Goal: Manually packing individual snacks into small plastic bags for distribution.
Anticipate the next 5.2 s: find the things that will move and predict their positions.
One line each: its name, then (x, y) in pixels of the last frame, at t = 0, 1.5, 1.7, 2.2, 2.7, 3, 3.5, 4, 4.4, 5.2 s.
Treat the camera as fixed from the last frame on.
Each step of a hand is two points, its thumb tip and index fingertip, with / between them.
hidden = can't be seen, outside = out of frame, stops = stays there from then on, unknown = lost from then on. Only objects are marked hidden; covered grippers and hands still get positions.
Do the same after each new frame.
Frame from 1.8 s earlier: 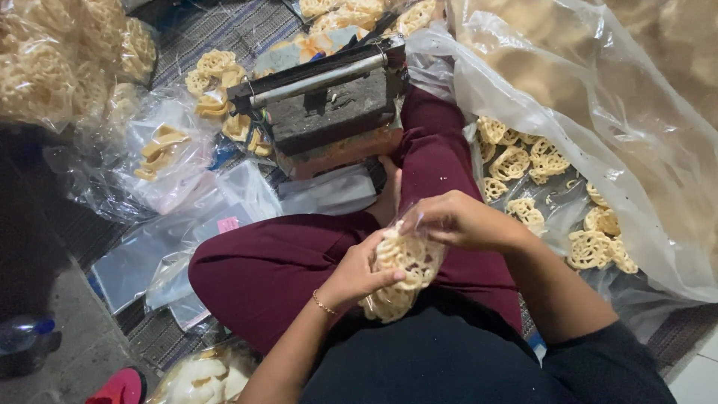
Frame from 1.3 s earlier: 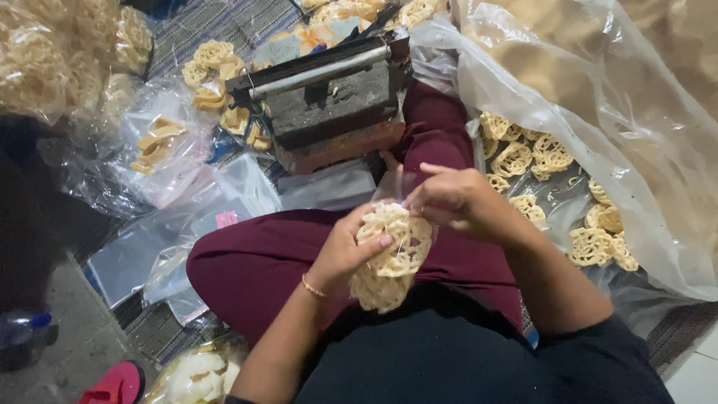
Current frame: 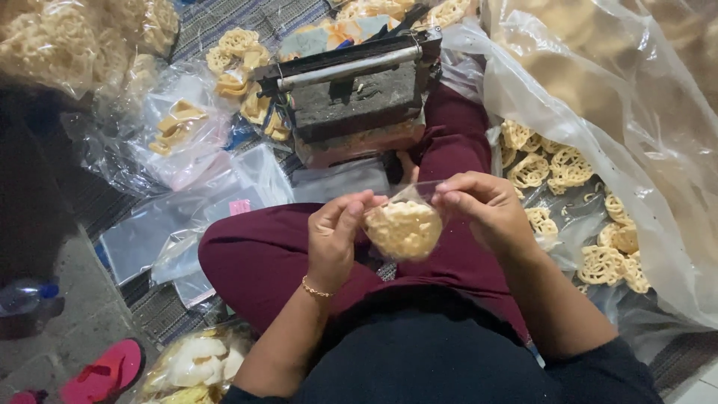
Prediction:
clear bag filled with crackers: (403, 228) (377, 141) (377, 141) (375, 209) (365, 214) (368, 236) (402, 178) outside stops
small clear plastic bag: hidden hidden hidden hidden hidden hidden hidden hidden (360, 184) (396, 222)
left hand: (360, 202)/(374, 191) (325, 90)/(325, 98) (323, 94)/(322, 98) (373, 168)/(372, 164) (307, 186)/(309, 186) (369, 229)/(364, 204) (307, 189)/(324, 167) (368, 196)/(352, 185) (355, 191)/(358, 196) (425, 232)/(413, 215)
right hand: (445, 197)/(441, 190) (391, 72)/(394, 76) (393, 70)/(396, 75) (377, 158)/(374, 156) (401, 261)/(388, 188) (379, 277)/(376, 227) (410, 217)/(411, 185) (518, 192)/(529, 168) (617, 234)/(639, 233) (579, 212)/(595, 208)

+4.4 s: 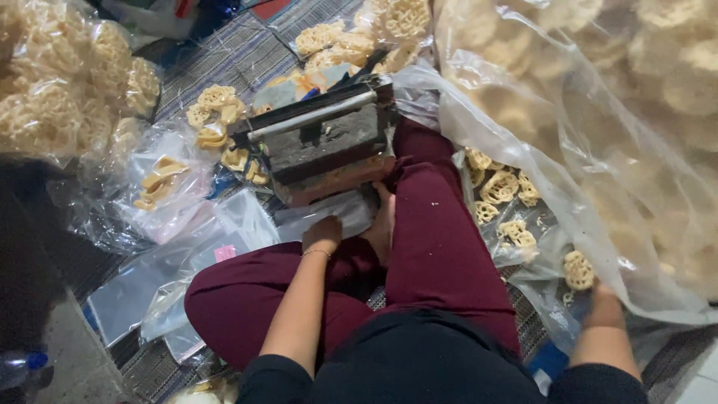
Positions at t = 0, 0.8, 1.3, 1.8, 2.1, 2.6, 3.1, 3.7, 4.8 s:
small clear plastic bag: (339, 215) (376, 248) (359, 243) (371, 258) (363, 258) (369, 260) (387, 217) (311, 262) (300, 255)
round lattice cracker: hidden hidden hidden hidden hidden hidden (505, 216) (502, 214) (491, 191)
left hand: (334, 223)/(338, 228) (404, 255)/(393, 240) (378, 265)/(387, 247) (334, 252)/(352, 249) (335, 250)/(338, 231) (353, 251)/(360, 233) (362, 256)/(365, 254) (285, 240)/(286, 229) (275, 245)/(258, 217)
right hand: (594, 236)/(615, 232) (551, 220)/(565, 214) (506, 223)/(533, 205) (508, 238)/(519, 215) (461, 216)/(463, 194) (364, 263)/(343, 230) (427, 186)/(413, 187) (484, 238)/(521, 207) (512, 214)/(518, 188)

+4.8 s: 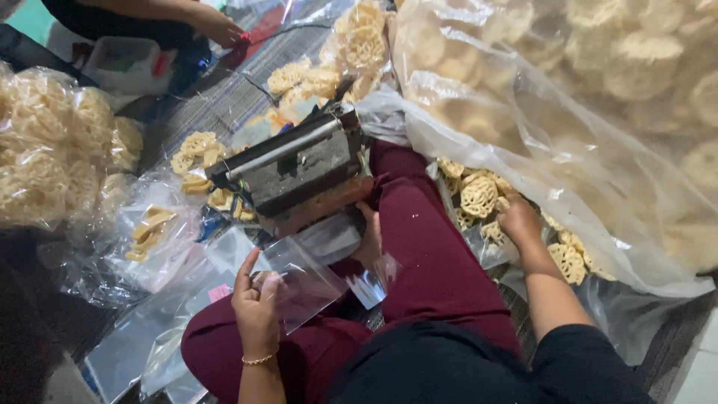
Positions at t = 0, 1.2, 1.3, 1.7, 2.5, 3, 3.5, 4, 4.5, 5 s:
small clear plastic bag: (301, 283) (318, 281) (331, 280) (351, 294) (367, 274) (361, 257) (368, 263) (365, 269) (371, 271) (355, 274)
round lattice cracker: (479, 195) (474, 193) (462, 198) (354, 273) (361, 256) (353, 237) (366, 245) (362, 256) (372, 266) (357, 265)
round lattice cracker: hidden hidden (461, 207) (378, 297) (468, 214) (477, 216) stops
left hand: (275, 276)/(255, 251) (281, 278)/(295, 268) (299, 276)/(311, 262) (345, 280)/(345, 260) (349, 263)/(349, 252) (340, 252)/(339, 237) (351, 267)/(351, 237) (359, 271)/(356, 244) (351, 280)/(322, 225) (345, 273)/(353, 254)
right hand: (503, 214)/(504, 189) (475, 202)/(475, 193) (476, 207)/(467, 192) (393, 301)/(381, 293) (450, 242)/(461, 180) (401, 288)/(410, 225) (391, 264)/(396, 208) (370, 261)/(365, 237) (389, 266)/(380, 259) (377, 275)/(380, 271)

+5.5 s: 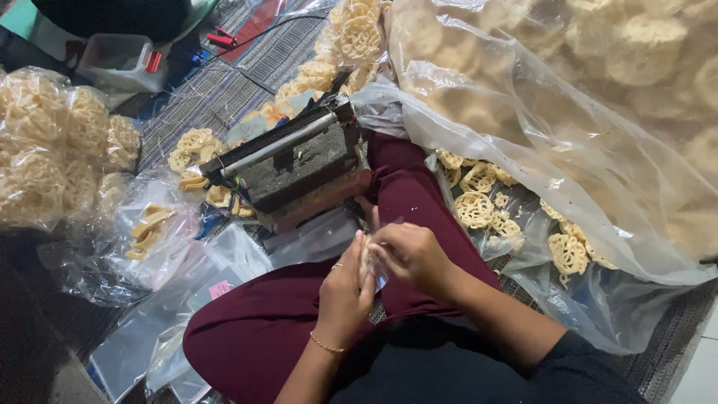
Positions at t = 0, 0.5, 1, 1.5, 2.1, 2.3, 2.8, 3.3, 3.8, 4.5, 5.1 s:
small clear plastic bag: (371, 264) (376, 284) (389, 293) (365, 274) (357, 245) (373, 247) (375, 248) (387, 262) (397, 280) (400, 280) (384, 284)
round lattice cracker: (368, 261) (376, 297) (379, 307) (363, 286) (353, 254) (365, 256) (364, 259) (381, 274) (392, 306) hidden hidden
round lattice cracker: (473, 209) (473, 209) (473, 209) (473, 209) (463, 174) (445, 160) (418, 184) (377, 229) (391, 277) (389, 285) (370, 288)
left hand: (372, 271)/(361, 235) (372, 291)/(379, 278) (375, 294)/(387, 280) (351, 290)/(361, 260) (332, 250)/(345, 227) (357, 263)/(356, 228) (356, 266)/(357, 234) (371, 275)/(375, 245) (384, 275)/(385, 252) (395, 276)/(395, 264) (375, 257)/(384, 245)
right hand: (371, 250)/(373, 246) (385, 274)/(390, 269) (399, 257)/(392, 259) (475, 241)/(481, 207) (467, 182)/(480, 186) (459, 160)/(465, 156) (444, 181)/(445, 182) (414, 224)/(402, 185) (390, 243)/(389, 241) (390, 255)/(389, 256) (388, 249)/(393, 250)

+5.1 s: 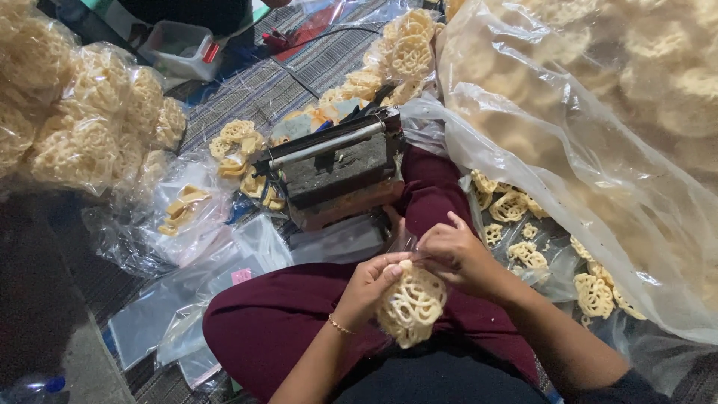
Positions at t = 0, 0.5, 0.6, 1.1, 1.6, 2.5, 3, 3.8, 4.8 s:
small clear plastic bag: (411, 296) (393, 258) (383, 244) (412, 284) (411, 298) (417, 308) (409, 302) (409, 297) (399, 267)
round lattice cracker: (414, 296) (393, 260) (383, 247) (413, 289) (411, 304) (420, 309) (411, 306) (409, 304) (402, 271)
left hand: (405, 269)/(415, 258) (386, 260)/(383, 223) (376, 246)/(370, 212) (409, 272)/(418, 248) (410, 286)/(413, 252) (406, 321)/(412, 273) (409, 301)/(407, 289) (408, 298)/(412, 271) (396, 280)/(381, 236)
right hand: (418, 263)/(423, 264) (453, 239)/(461, 194) (460, 246)/(473, 195) (422, 275)/(417, 246) (430, 282)/(425, 262) (455, 307)/(431, 294) (426, 291)/(419, 288) (491, 228)/(484, 219) (539, 231)/(541, 230)

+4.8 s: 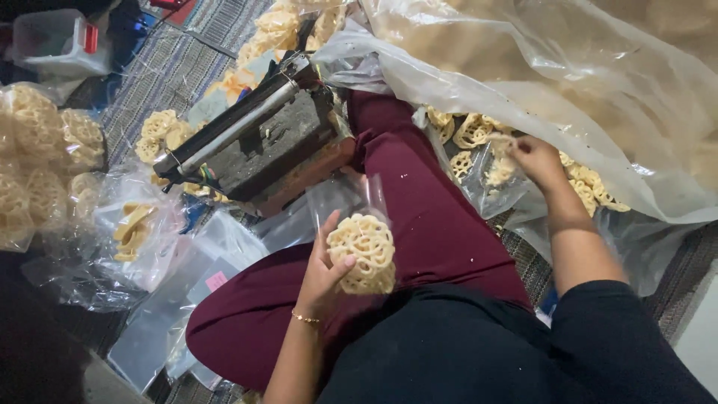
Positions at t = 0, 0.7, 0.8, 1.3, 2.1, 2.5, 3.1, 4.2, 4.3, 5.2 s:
small clear plastic bag: (357, 241) (370, 257) (371, 261) (366, 275) (379, 270) (381, 281) (375, 298) (341, 260) (337, 249) (320, 217)
round lattice cracker: (360, 246) (368, 263) (367, 269) (362, 282) (379, 280) (382, 288) (376, 305) (343, 266) (340, 257) (321, 221)
broken lattice cracker piece: (500, 153) (413, 175) (409, 197) (414, 199) (376, 240) (378, 260) hidden hidden hidden hidden
left hand: (354, 259)/(332, 211) (365, 278)/(353, 213) (364, 284)/(355, 219) (363, 305)/(358, 234) (381, 287)/(370, 228) (385, 284)/(379, 249) (368, 291)/(384, 254) (320, 233)/(336, 206) (311, 230)/(320, 193) (267, 215)/(274, 215)
right hand: (507, 149)/(510, 146) (435, 164)/(427, 148) (423, 182)/(410, 174) (450, 180)/(418, 191) (397, 232)/(372, 221) (384, 251)/(375, 247) (373, 270)/(370, 269) (320, 209)/(335, 209) (314, 188)/(312, 177) (345, 179)/(358, 186)

